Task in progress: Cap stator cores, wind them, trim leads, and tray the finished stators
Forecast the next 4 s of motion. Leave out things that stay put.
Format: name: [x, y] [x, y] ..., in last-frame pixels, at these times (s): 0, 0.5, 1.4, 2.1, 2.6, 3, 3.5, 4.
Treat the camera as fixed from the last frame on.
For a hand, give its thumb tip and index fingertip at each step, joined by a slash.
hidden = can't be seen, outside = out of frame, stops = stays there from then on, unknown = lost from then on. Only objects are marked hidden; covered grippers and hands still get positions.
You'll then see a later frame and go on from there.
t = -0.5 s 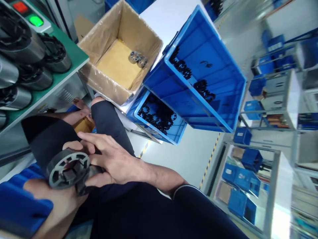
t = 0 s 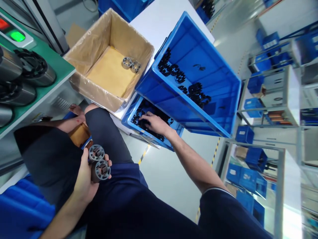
pair of steel stator cores: [78, 173] [92, 162] hidden [26, 187] [37, 186] [29, 186] [7, 189] [1, 189]
black plastic end cap: hidden [151, 120] [44, 175] [38, 182] [46, 184] [35, 179] [2, 182] outside
black plastic end cap: hidden hidden [60, 204] [51, 205] [57, 210] [78, 185] [47, 180] [44, 184]
right hand: [146, 124]/[140, 120] [148, 120]/[148, 119] [54, 201]/[25, 169] [52, 196]/[15, 178] [57, 198]/[22, 180] [66, 171]/[51, 147] [58, 195]/[34, 180] [54, 194]/[30, 197]

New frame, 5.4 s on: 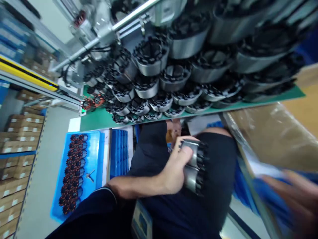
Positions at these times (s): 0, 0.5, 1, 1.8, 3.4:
pair of steel stator cores: [194, 167] [209, 187] hidden outside outside
left hand: [189, 143]/[196, 145] [264, 227]/[223, 172] unknown

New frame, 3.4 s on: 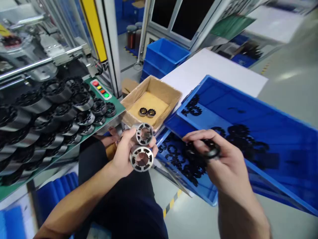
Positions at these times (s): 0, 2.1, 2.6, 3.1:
pair of steel stator cores: [143, 147] hidden [85, 179] [80, 173]
black plastic end cap: [195, 151] [91, 174] [90, 179] [86, 164]
black plastic end cap: [209, 149] [98, 181] [96, 184] [103, 182]
right hand: [192, 139]/[189, 140] [89, 190]/[83, 165] [87, 195]/[84, 169] [99, 186]/[103, 172]

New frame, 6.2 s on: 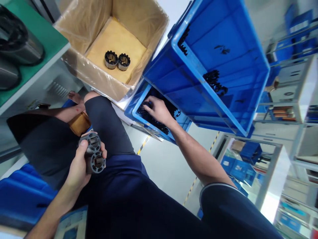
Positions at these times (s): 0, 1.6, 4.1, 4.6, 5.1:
black plastic end cap: [149, 106] [29, 197] hidden hidden hidden
black plastic end cap: hidden [53, 238] [26, 207] [40, 203] hidden
right hand: [141, 107]/[144, 106] [51, 216]/outside [42, 212]/[2, 207] [53, 210]/[20, 200] [132, 126]/[130, 109]

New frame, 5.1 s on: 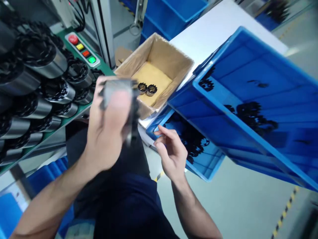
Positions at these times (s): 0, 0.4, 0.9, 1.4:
pair of steel stator cores: [118, 106] [162, 67] [154, 80] [160, 74]
left hand: [119, 92]/[133, 93] [165, 76]/[162, 65] [159, 85]/[155, 81] [154, 117]/[154, 109]
right hand: [154, 142]/[155, 127] [169, 136]/[165, 132] [174, 134]/[169, 131] [166, 141]/[162, 142]

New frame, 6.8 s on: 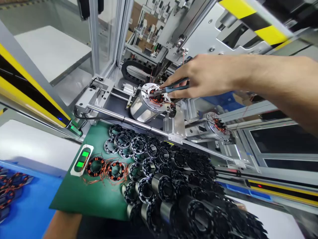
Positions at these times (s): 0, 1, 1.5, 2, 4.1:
blue-handled wire cutters: [170, 89] [171, 91] hidden outside outside
right hand: [167, 95]/[165, 86] [160, 92]/[174, 83] outside outside outside/[291, 232]

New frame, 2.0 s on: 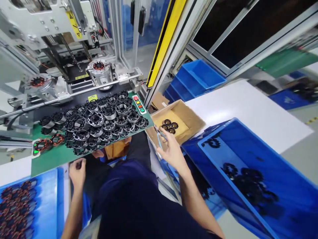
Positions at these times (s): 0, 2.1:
blue-handled wire cutters: [159, 137] [24, 215]
right hand: [157, 148]/[158, 130] [99, 108]/[84, 98]

